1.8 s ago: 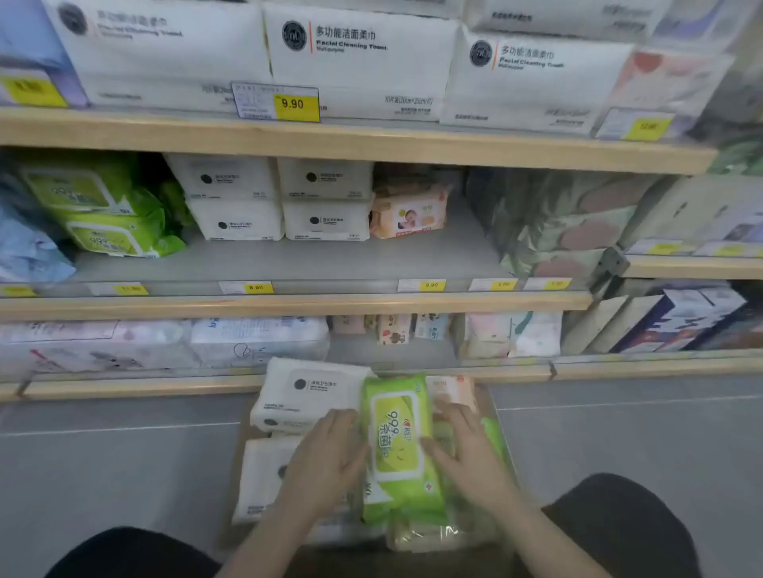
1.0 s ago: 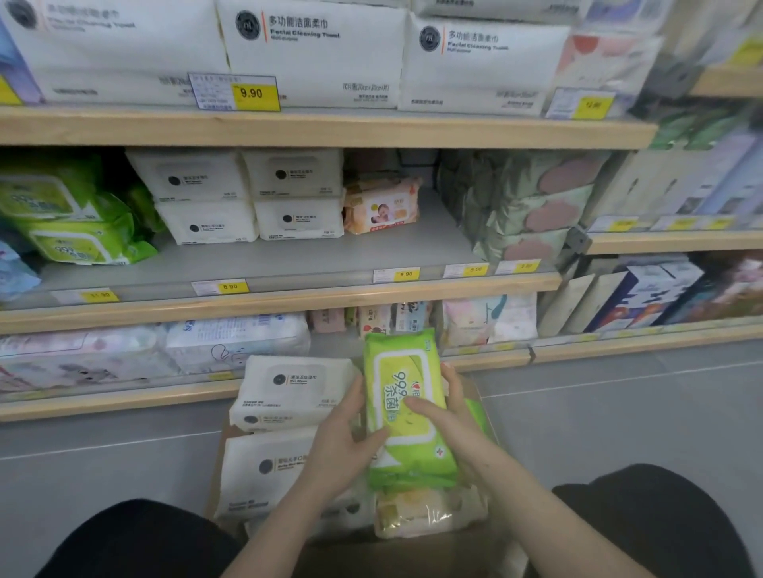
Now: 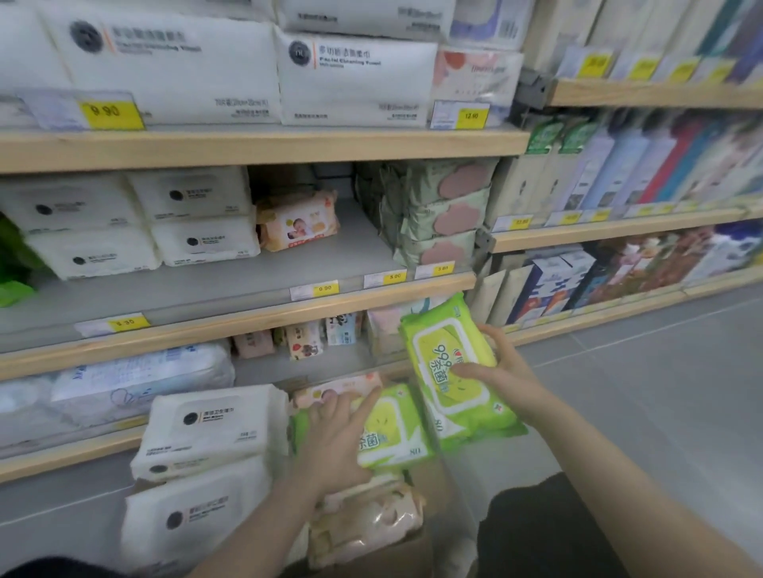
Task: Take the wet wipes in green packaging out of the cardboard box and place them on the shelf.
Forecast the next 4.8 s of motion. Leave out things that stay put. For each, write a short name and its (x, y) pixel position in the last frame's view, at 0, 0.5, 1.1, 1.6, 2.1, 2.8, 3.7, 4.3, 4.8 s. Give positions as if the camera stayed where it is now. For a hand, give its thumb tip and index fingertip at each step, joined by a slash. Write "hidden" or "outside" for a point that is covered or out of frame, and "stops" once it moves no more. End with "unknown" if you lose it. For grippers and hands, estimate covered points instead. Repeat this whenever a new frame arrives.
green wet wipes pack: (459, 372) (341, 323) (71, 276) (28, 303) outside outside stops
green wet wipes pack: (367, 431) (144, 405) outside outside outside outside outside outside outside
left hand: (382, 472)/(377, 384) (190, 442)/(173, 347) outside outside outside outside outside outside (55, 376)/(38, 344)
right hand: (453, 373)/(467, 330) (327, 331)/(338, 279) (56, 298)/(18, 248) (22, 313)/outside outside outside outside outside (122, 315)/(140, 269)

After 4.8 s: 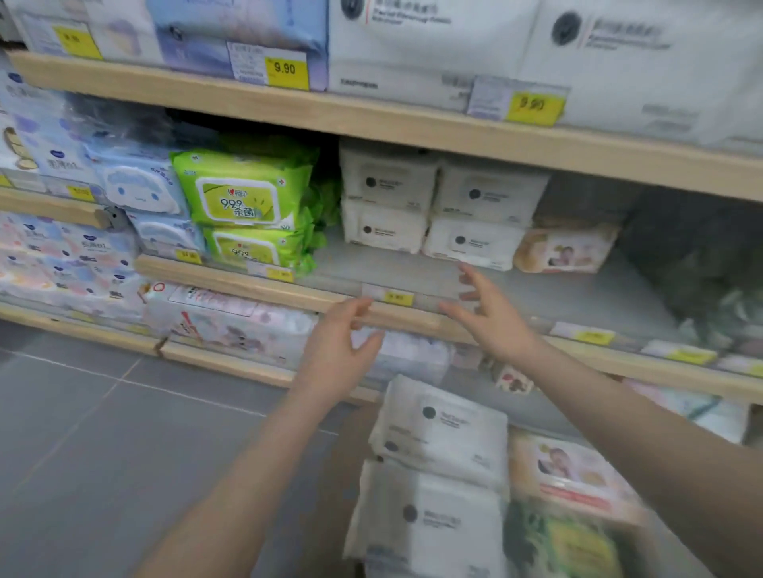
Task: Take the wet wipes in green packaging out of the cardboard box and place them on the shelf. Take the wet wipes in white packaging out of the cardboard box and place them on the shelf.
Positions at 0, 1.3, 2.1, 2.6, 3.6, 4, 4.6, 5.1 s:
white wet wipes pack: (429, 518) (424, 489) (493, 489) (587, 472) (488, 353) (407, 242) (383, 253) (367, 234)
white wet wipes pack: (444, 429) (444, 429) (444, 429) (447, 446) (335, 357) (291, 320) stops
left hand: (379, 332)/(372, 298) (410, 481)/(377, 441) (504, 485)/(470, 402) (452, 484)/(474, 396) (370, 400)/(345, 314) (316, 356)/(297, 274) (323, 350)/(305, 270) (322, 349)/(305, 279)
right hand: (440, 298)/(458, 258) (484, 543)/(494, 484) (532, 547)/(506, 437) (617, 500)/(602, 423) (489, 380)/(496, 310) (404, 268)/(407, 204) (403, 272)/(388, 231) (392, 251)/(376, 215)

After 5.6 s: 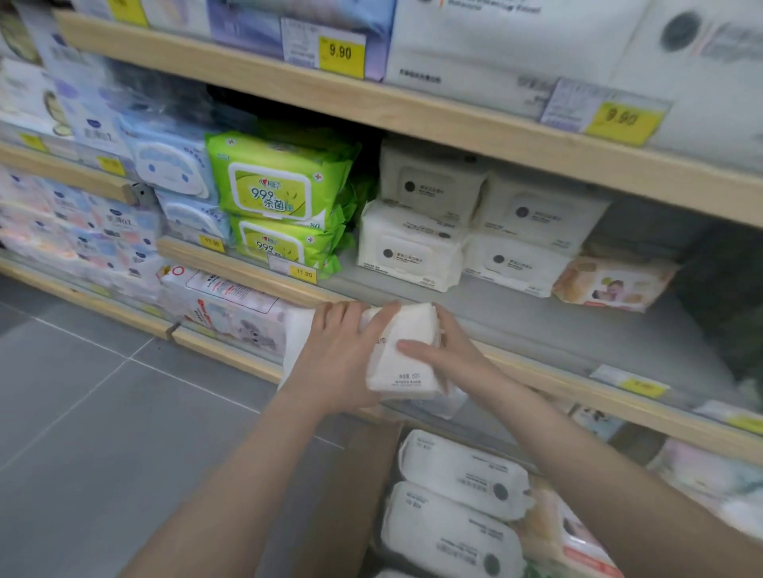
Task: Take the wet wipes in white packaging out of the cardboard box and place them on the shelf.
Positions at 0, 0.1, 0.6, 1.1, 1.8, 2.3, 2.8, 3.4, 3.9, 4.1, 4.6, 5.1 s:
white wet wipes pack: (364, 352) (388, 358) (457, 380) (479, 368) (509, 296) (513, 274) (517, 277) (522, 280) stops
white wet wipes pack: outside outside outside outside outside outside outside outside outside outside (580, 545) (627, 565)
white wet wipes pack: (453, 534) (453, 534) (453, 534) (453, 534) (453, 534) (453, 534) (453, 534) (453, 534) (453, 534) (453, 534) (444, 533) (425, 533)
left hand: (390, 388)/(392, 301) (412, 400)/(416, 308) (430, 348)/(409, 322) (482, 350)/(447, 307) (435, 355)/(448, 298) (435, 362)/(447, 300) (432, 367)/(437, 317) outside/(389, 537) outside/(376, 549) (376, 565)/(386, 537) (469, 553)/(470, 495) outside/(478, 531)
right hand: (397, 343)/(415, 310) (415, 354)/(436, 320) (499, 388)/(526, 322) (480, 399)/(469, 298) (511, 315)/(518, 261) (494, 294)/(495, 255) (495, 283)/(497, 249) outside/(443, 534) outside outside/(434, 568) outside/(639, 515) outside/(702, 545)

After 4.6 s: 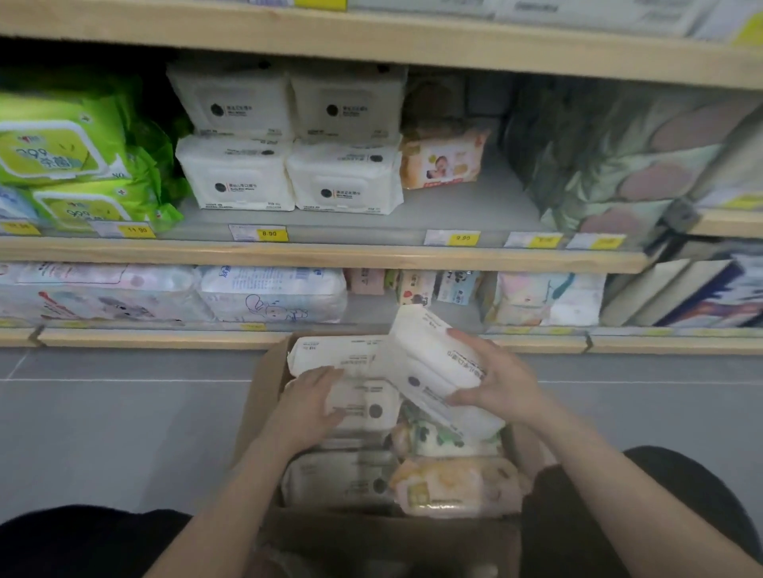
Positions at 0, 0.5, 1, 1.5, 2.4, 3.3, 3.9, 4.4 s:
white wet wipes pack: (439, 372) (480, 369) (473, 372) (377, 272) (218, 191) stops
white wet wipes pack: (343, 405) (336, 413) (320, 400) (194, 321) (163, 299) (194, 295) (307, 290) (339, 307)
left hand: (345, 407)/(342, 367) (357, 458)/(364, 392) (352, 428)/(343, 358) (221, 351)/(205, 274) (179, 314)/(160, 249) (210, 321)/(206, 247) (261, 268)/(215, 216) (317, 259)/(310, 254)
right hand: (441, 401)/(446, 328) (482, 389)/(497, 334) (470, 391)/(482, 331) (386, 297)/(376, 232) (233, 209)/(205, 161) (251, 307)/(218, 232) (348, 292)/(338, 249) (309, 322)/(308, 257)

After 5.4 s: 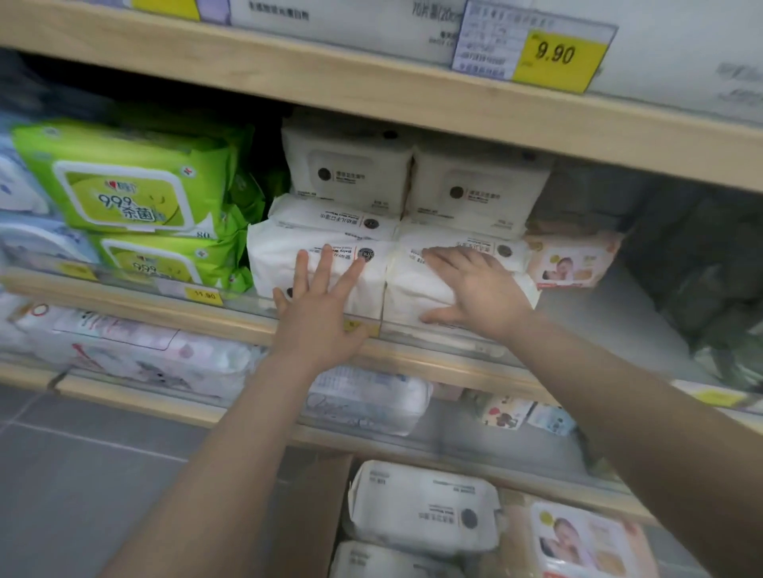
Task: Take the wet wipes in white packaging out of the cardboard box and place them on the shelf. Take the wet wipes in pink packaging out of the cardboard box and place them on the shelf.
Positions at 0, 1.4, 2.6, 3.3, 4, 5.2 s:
pink baby wipes pack: (578, 542) (560, 544) (559, 515) (553, 517) (426, 577) (413, 462)
left hand: (368, 321)/(360, 253) (561, 497)/(563, 446) (624, 577)/(567, 480) outside/(631, 518) outside/(463, 545) (433, 566)/(437, 443)
right hand: (421, 316)/(425, 249) outside/(643, 523) outside/(716, 527) outside/(717, 569) outside outside/(580, 564)

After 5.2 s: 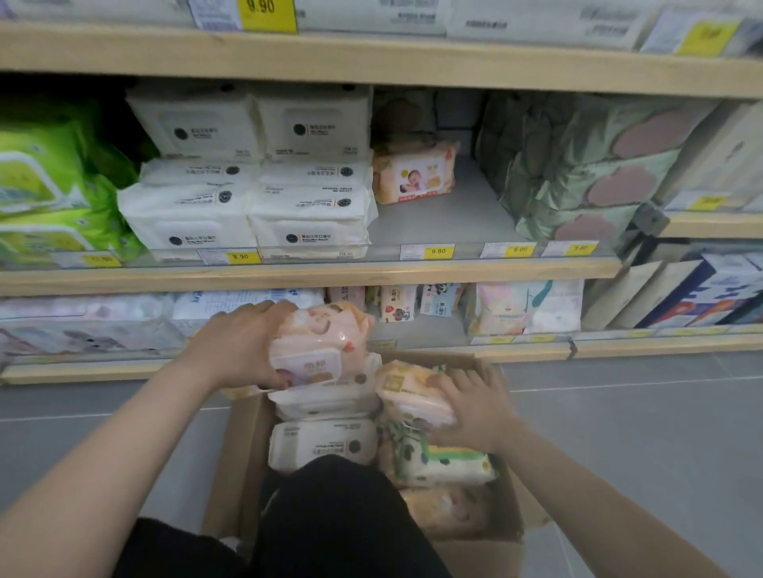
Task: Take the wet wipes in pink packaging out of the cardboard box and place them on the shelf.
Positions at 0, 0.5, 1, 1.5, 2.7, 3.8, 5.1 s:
pink baby wipes pack: (304, 347) (298, 291) (305, 279) (311, 277) (381, 266) (418, 204) (421, 214)
pink baby wipes pack: (429, 399) (448, 260) (413, 207) (413, 200) (406, 146) stops
left hand: (294, 387)/(295, 316) (293, 329)/(286, 266) (299, 314)/(292, 249) (305, 310)/(303, 246) (358, 230)/(303, 188) (354, 222)/(350, 191) (399, 184)/(393, 165)
right hand: (423, 422)/(430, 382) (463, 291)/(455, 234) (417, 218)/(404, 179) (404, 219)/(397, 180) (428, 289)/(412, 251) (411, 217)/(394, 170) (405, 219)/(394, 188)

